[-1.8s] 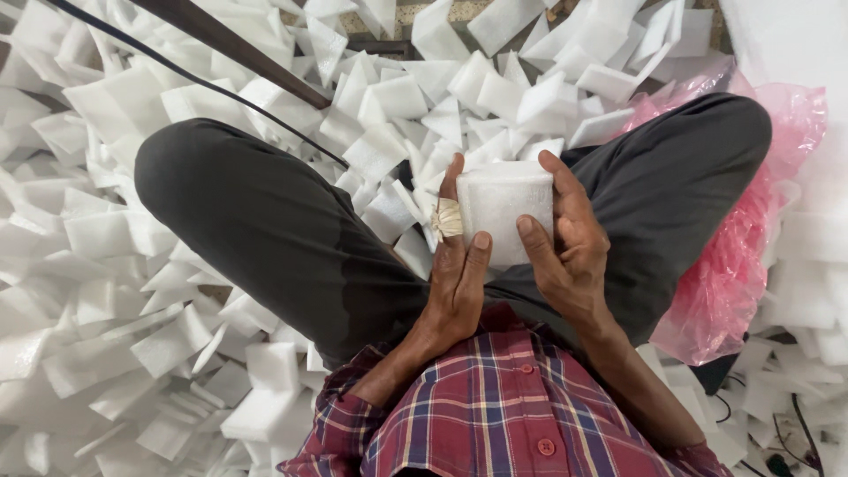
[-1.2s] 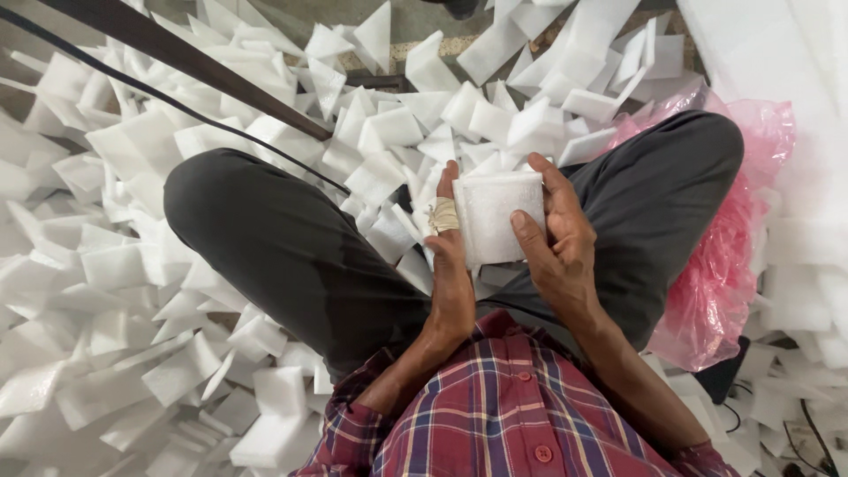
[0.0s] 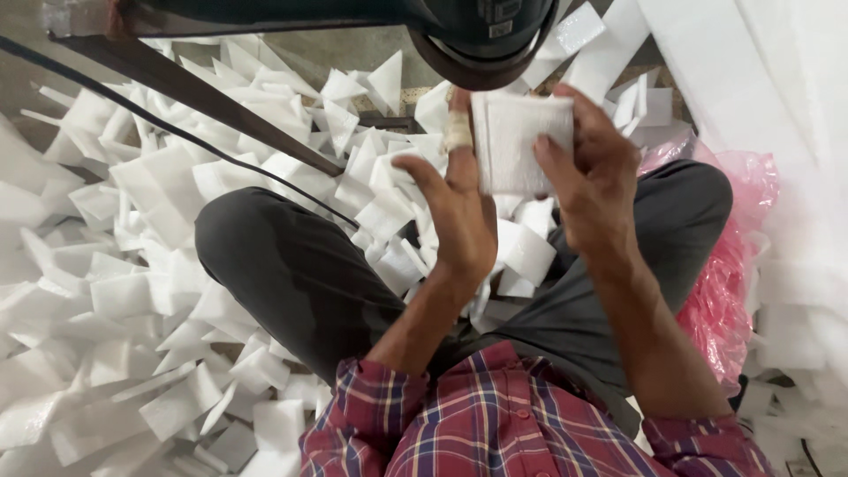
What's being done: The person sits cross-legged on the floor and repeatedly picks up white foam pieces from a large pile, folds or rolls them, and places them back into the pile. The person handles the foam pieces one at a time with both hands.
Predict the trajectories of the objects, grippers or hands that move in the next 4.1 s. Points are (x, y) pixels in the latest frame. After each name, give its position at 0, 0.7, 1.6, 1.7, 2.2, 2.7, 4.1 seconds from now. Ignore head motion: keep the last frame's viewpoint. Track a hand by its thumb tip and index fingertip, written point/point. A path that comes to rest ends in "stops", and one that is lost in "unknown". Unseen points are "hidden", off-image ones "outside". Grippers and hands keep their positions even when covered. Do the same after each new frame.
folded white foam piece: (521, 143) (499, 207) (520, 256) (520, 255) (507, 243) (523, 246) (520, 154)
left hand: (394, 161)/(475, 117) (422, 209)/(457, 165) (457, 290)/(468, 206) (453, 292)/(467, 201) (434, 229)/(452, 199) (492, 267)/(469, 206) (401, 173)/(466, 131)
right hand: (542, 139)/(555, 89) (503, 203)/(514, 162) (526, 255)/(537, 210) (525, 254)/(538, 210) (516, 264)/(525, 235) (536, 256)/(566, 194) (517, 145)/(524, 101)

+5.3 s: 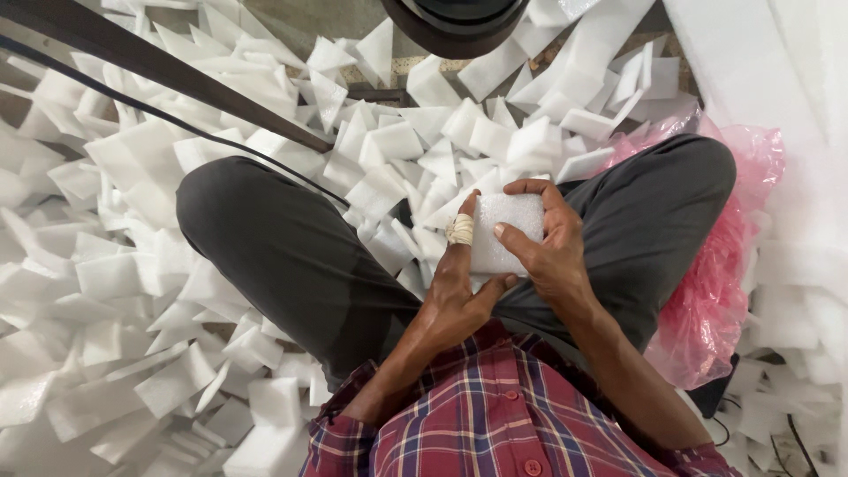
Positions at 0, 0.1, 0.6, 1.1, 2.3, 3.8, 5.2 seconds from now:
folded white foam piece: (507, 233) (506, 235) (500, 255) (493, 202) (534, 237) hidden hidden
folded white foam piece: hidden hidden hidden hidden hidden (514, 143) (521, 199)
left hand: (511, 280)/(471, 195) (505, 281)/(468, 195) (483, 267)/(469, 216) (421, 224)/(437, 199) (495, 236)/(501, 218) (463, 214)/(453, 209) (464, 181)/(459, 159)
right hand: (498, 227)/(506, 191) (503, 227)/(508, 191) (540, 259)/(522, 219) (523, 205)/(527, 175) (566, 226)/(579, 174) (519, 154)/(529, 135) (527, 205)/(540, 176)

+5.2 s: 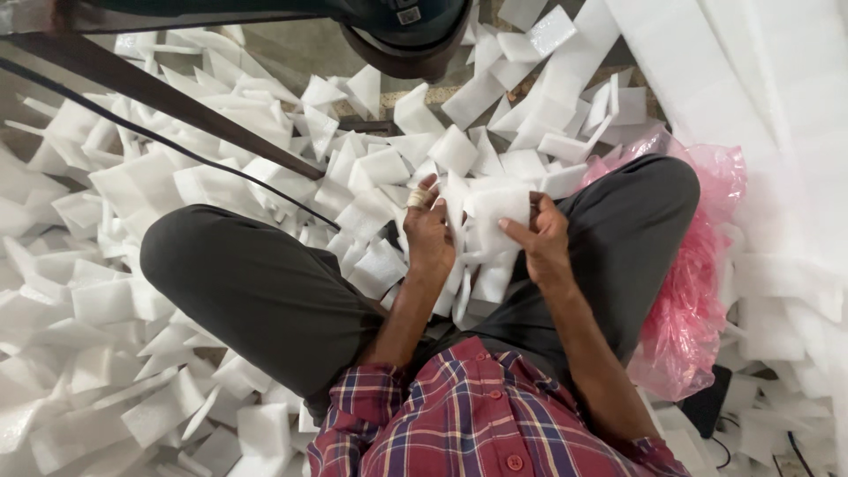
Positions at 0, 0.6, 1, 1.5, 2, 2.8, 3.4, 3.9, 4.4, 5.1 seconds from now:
folded white foam piece: (497, 216) (514, 210) (526, 229) (545, 224) (543, 225) (516, 239) (489, 237) (478, 220) (472, 94) (472, 225)
white foam triangle: (453, 201) (465, 194) (459, 179) (507, 224) hidden hidden hidden hidden hidden hidden
left hand: (443, 200)/(438, 179) (476, 205)/(480, 188) (471, 204)/(429, 148) (503, 243)/(513, 199) (501, 240)/(498, 214) (478, 250)/(466, 216) (442, 255)/(440, 202) (372, 239)/(429, 180) (344, 109)/(429, 89) (428, 243)/(430, 193)
right hand: (502, 221)/(514, 194) (514, 217)/(549, 176) (532, 230)/(553, 197) (544, 227)/(574, 197) (535, 242)/(584, 200) (515, 250)/(559, 199) (490, 249)/(519, 193) (477, 220)/(498, 172) (453, 84)/(467, 37) (466, 231)/(490, 184)

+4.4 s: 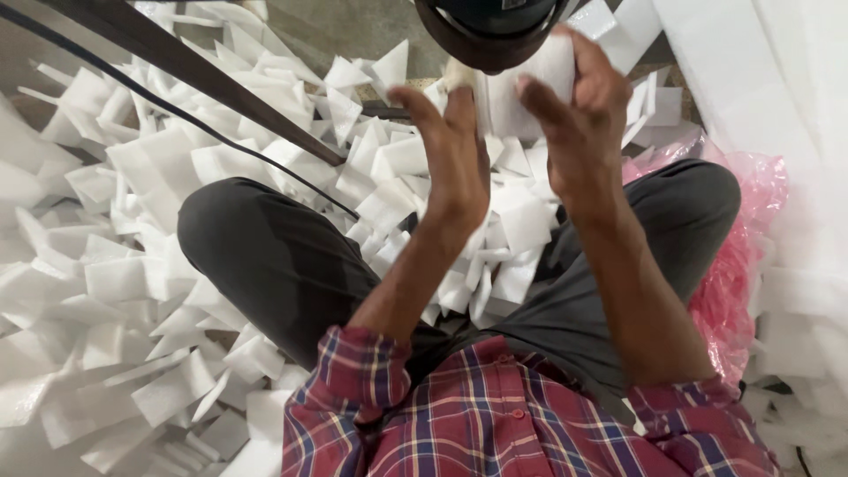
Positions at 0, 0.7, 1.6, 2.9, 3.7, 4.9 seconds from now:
folded white foam piece: (526, 93) (510, 227) (529, 243) (514, 232) (521, 92) (509, 211)
left hand: (394, 99)/(474, 86) (471, 241)/(467, 191) (427, 268)/(466, 192) (483, 243)/(473, 195) (410, 87)/(449, 98) (493, 238)/(471, 194)
right hand: (515, 80)/(530, 34) (503, 233)/(529, 186) (541, 258)/(568, 196) (518, 224)/(531, 190) (517, 48)/(528, 6) (532, 214)/(525, 182)

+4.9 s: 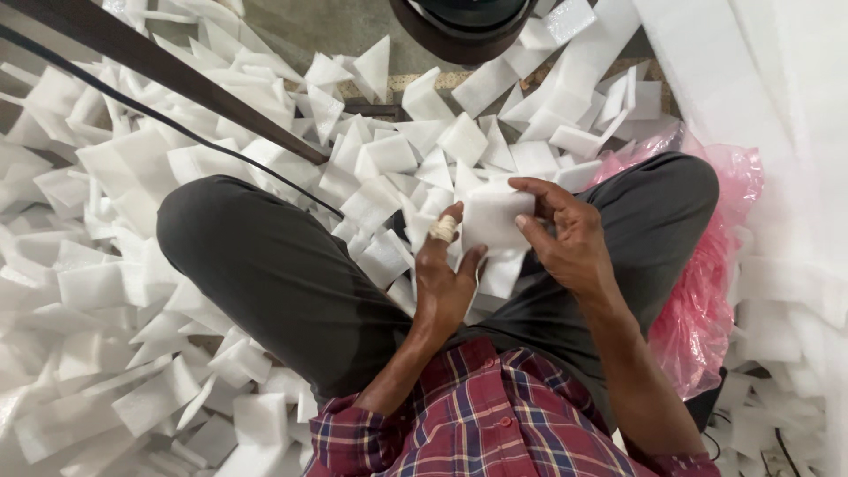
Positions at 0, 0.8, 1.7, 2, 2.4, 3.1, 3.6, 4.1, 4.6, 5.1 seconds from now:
folded white foam piece: (497, 219) (494, 195) (513, 219) (501, 112) (504, 199) (625, 340) (608, 330) (588, 320) (594, 309) (590, 280)
left hand: (481, 247)/(457, 202) (454, 235)/(455, 207) (466, 200)/(474, 166) (442, 98)/(448, 53) (465, 182)/(476, 155) (586, 307)/(604, 275) (578, 298)/(595, 268) (557, 290)/(575, 264) (553, 284)/(561, 255) (428, 252)/(440, 238)
right hand: (521, 222)/(514, 188) (526, 222)/(510, 218) (535, 187)/(544, 145) (511, 79)/(528, 29) (512, 169)/(517, 131) (664, 307)/(685, 266) (847, 361)/(809, 334) (808, 370)/(779, 371) (651, 270)/(661, 230) (581, 235)/(562, 224)

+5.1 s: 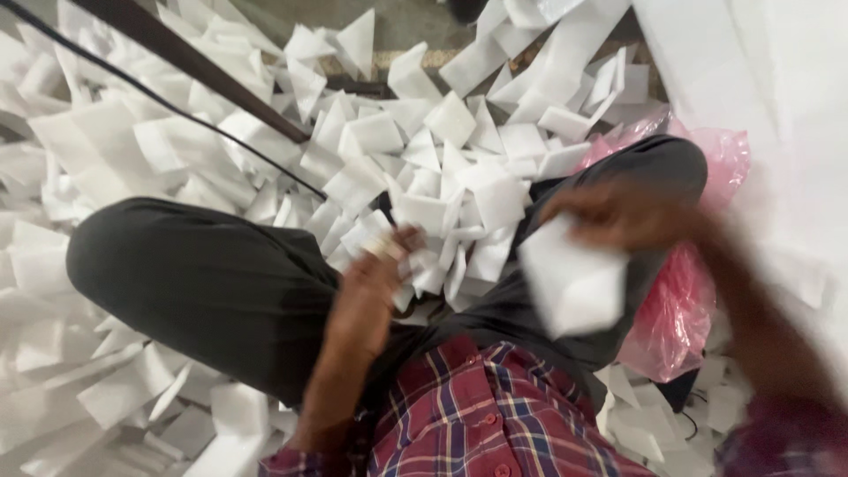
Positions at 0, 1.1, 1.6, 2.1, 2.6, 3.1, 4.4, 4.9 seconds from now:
folded white foam piece: hidden (475, 209) (487, 235) (537, 178) (516, 176) (508, 165) (569, 225) (553, 243)
white foam triangle: hidden hidden hidden hidden hidden hidden (525, 207) (514, 233)
left hand: (401, 250)/(414, 234) (436, 230)/(432, 216) (446, 232)/(449, 220) (416, 145)/(392, 131) (391, 145)/(387, 141) (405, 143)/(405, 139) (524, 239)/(522, 194) (518, 247)/(506, 215)
right hand: (563, 229)/(543, 217) (491, 223)/(486, 198) (519, 221)/(516, 181) (547, 180)/(560, 155) (530, 183)/(537, 143) (520, 169)/(525, 138) (575, 230)/(608, 194) (563, 245)/(584, 203)

